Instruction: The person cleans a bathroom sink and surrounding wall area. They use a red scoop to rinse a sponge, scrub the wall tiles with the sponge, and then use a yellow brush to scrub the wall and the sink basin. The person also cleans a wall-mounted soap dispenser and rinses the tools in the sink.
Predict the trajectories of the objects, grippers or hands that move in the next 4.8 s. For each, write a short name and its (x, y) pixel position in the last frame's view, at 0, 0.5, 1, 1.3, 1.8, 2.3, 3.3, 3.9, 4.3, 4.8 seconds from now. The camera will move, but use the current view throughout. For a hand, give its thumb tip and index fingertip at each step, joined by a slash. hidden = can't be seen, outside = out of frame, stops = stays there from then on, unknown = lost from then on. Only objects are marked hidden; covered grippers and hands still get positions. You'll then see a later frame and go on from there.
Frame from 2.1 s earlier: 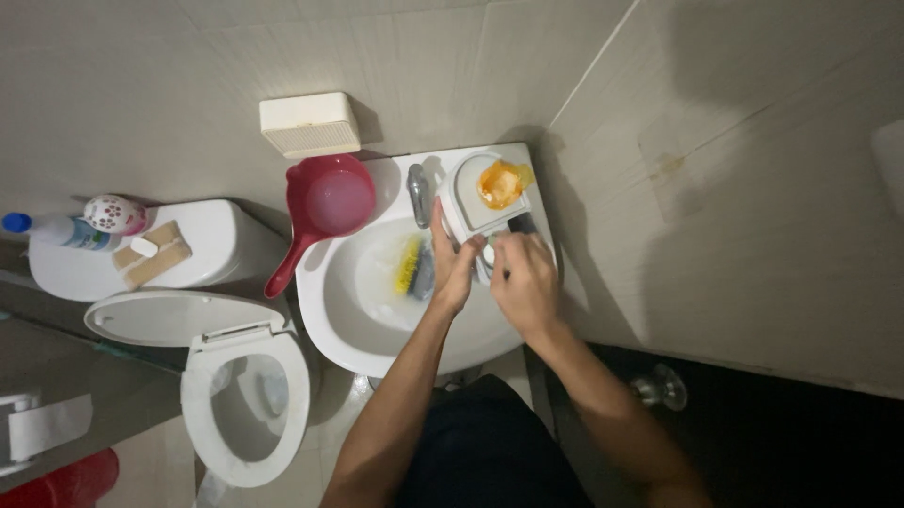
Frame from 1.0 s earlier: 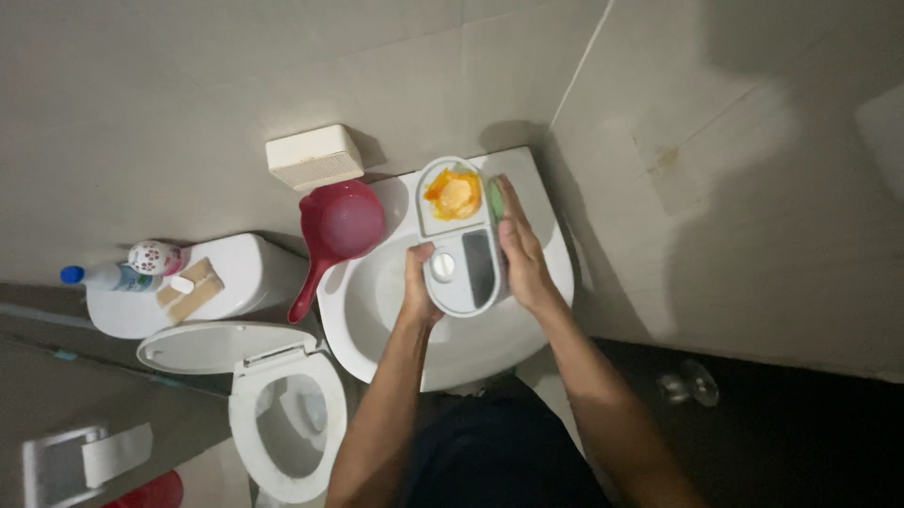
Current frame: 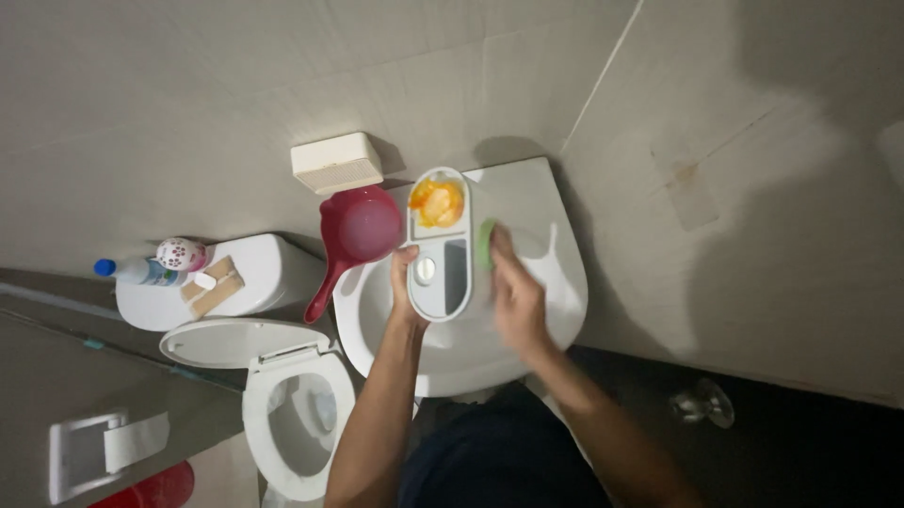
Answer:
white and grey soap dispenser with orange soap on top: (441, 244) (454, 262) (433, 234) (430, 214) (430, 197) (474, 199) (495, 207) (467, 180) (453, 157) (456, 181)
green sponge: (486, 244) (480, 187) (475, 242) (473, 260) (486, 243) (554, 198) (578, 142) (508, 163) (454, 219) (523, 141)
left hand: (412, 250)/(440, 236) (416, 263)/(440, 257) (402, 240)/(430, 231) (397, 225)/(430, 205) (402, 212)/(416, 185) (448, 228)/(406, 202) (435, 241)/(473, 232) (438, 242)/(456, 221) (421, 219)/(447, 195) (425, 240)/(447, 214)
right hand: (499, 266)/(495, 235) (496, 186)/(482, 191) (485, 270)/(484, 246) (475, 285)/(481, 252) (455, 292)/(492, 234) (485, 266)/(541, 217) (546, 195)/(572, 144) (509, 192)/(524, 142) (472, 240)/(474, 202) (520, 164)/(531, 134)

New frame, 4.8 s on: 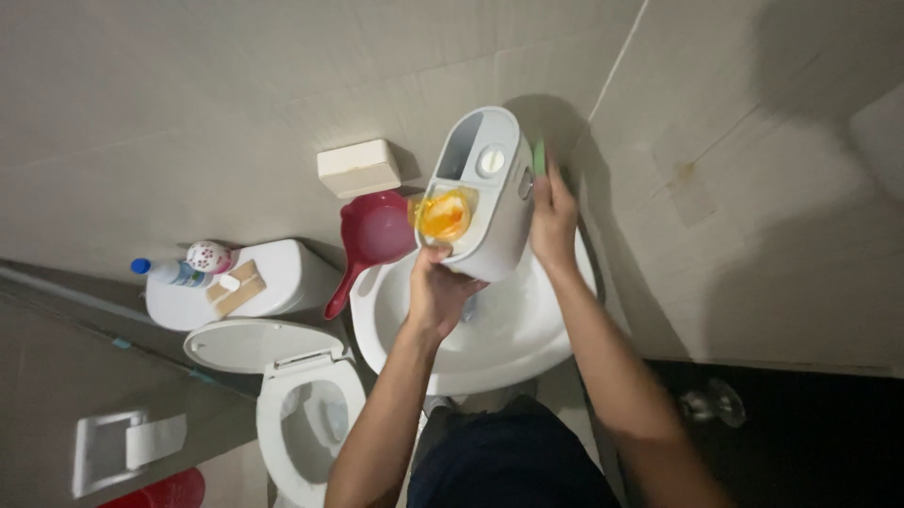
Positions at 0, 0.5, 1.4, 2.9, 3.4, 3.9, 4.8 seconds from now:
white and grey soap dispenser with orange soap on top: (476, 195) (467, 175) (453, 170) (494, 196) (477, 195) (470, 193) (609, 202)
green sponge: (540, 159) (487, 218) (477, 253) (569, 213) (499, 229) (541, 137) (694, 279)
left hand: (446, 248)/(466, 226) (448, 234)/(464, 217) (441, 230)/(454, 219) (431, 250)/(453, 237) (430, 241)/(453, 228) (414, 243)/(447, 228) (532, 155)/(552, 142)
right hand: (537, 180)/(547, 153) (488, 246)/(491, 213) (488, 265)/(476, 258) (577, 217)/(566, 206) (504, 264)/(503, 234) (535, 180)/(535, 155) (604, 272)/(703, 248)

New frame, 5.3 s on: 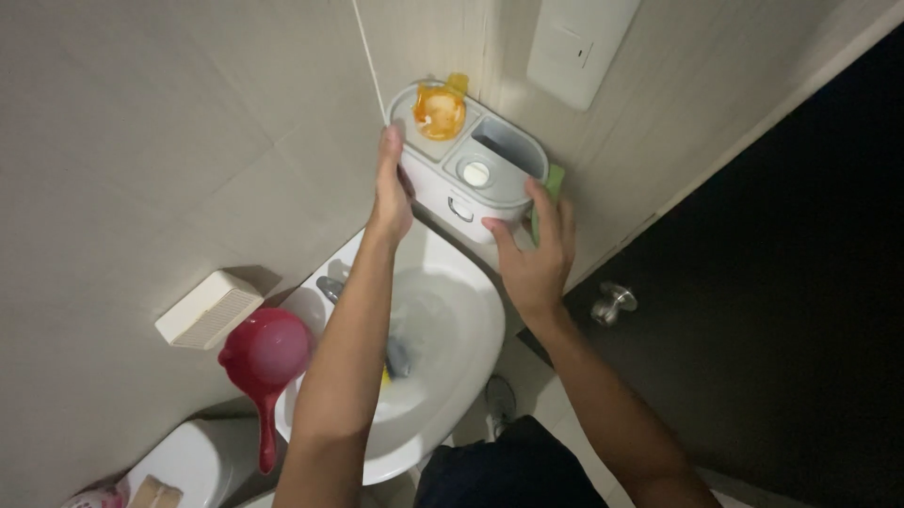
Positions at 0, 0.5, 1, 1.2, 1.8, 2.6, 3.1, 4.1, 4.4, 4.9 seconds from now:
white and grey soap dispenser with orange soap on top: (465, 162) (457, 191) (472, 167) (467, 161) (464, 185) (432, 202) (439, 182) (461, 188) (463, 189) (472, 196)
green sponge: (548, 195) (527, 205) (560, 190) (557, 185) (534, 223) (463, 262) (504, 232) (531, 208) (531, 208) (495, 267)
left hand: (388, 137)/(394, 127) (396, 163)/(411, 153) (398, 141)/(393, 134) (391, 132)/(398, 121) (393, 160)/(403, 152) (366, 166)/(399, 151) (374, 155)/(400, 142) (393, 169)/(409, 162) (395, 169)/(410, 164) (439, 243)/(423, 217)
right hand: (485, 226)/(527, 181) (475, 242)/(508, 203) (488, 230)/(533, 190) (489, 226)/(533, 187) (479, 257)/(510, 226) (443, 276)/(442, 272) (486, 250)/(483, 242) (486, 234)/(514, 203) (486, 238)/(514, 203) (499, 290)/(489, 281)

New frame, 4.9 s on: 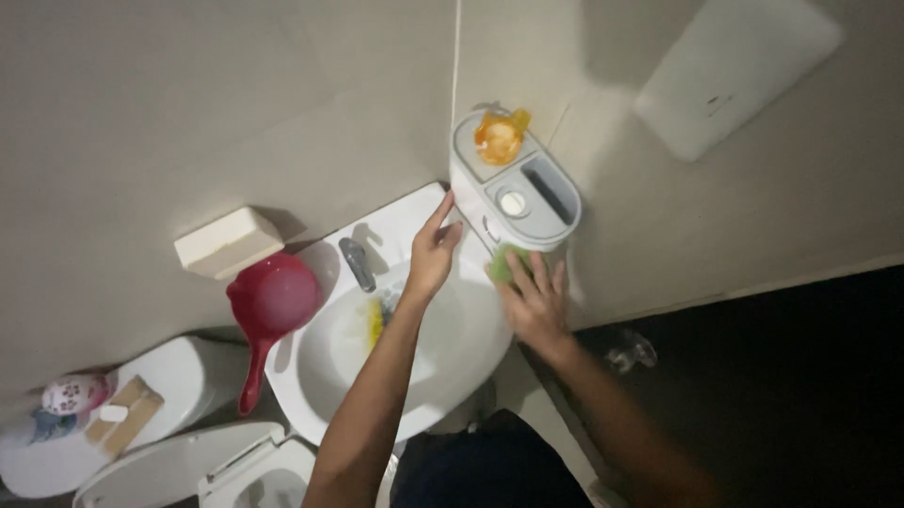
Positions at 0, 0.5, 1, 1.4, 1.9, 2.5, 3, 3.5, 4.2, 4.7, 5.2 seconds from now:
green sponge: (510, 262) (481, 244) (459, 225) (482, 238) (512, 255) (547, 251) (442, 344) hidden hidden (414, 337) (442, 345)
red plastic scoop: (271, 302) (271, 302) (271, 302) (271, 302) (271, 302) (271, 302) (271, 302) (268, 316) (270, 314) (314, 358) (376, 345)
yellow-bristled scrub brush: (380, 320) (380, 320) (380, 320) (380, 320) (380, 320) (380, 320) (380, 320) (383, 340) (360, 364) (380, 313) (389, 329)
left hand: (461, 223)/(451, 191) (422, 185)/(446, 179) (374, 184)/(411, 160) (395, 181)/(424, 160) (463, 192)/(430, 151) (493, 205)/(440, 159) (302, 333)/(292, 326) (267, 369)/(237, 355) (265, 353)/(273, 361) (299, 394)/(298, 404) (360, 379)/(355, 388)
right hand: (508, 286)/(501, 275) (493, 270)/(483, 244) (472, 262)/(464, 222) (461, 247)/(452, 210) (505, 286)/(497, 273) (530, 271)/(557, 238) (449, 339)/(436, 330) (401, 345)/(408, 340) (378, 362)/(369, 348) (392, 318)/(395, 315) (411, 334)/(407, 322)

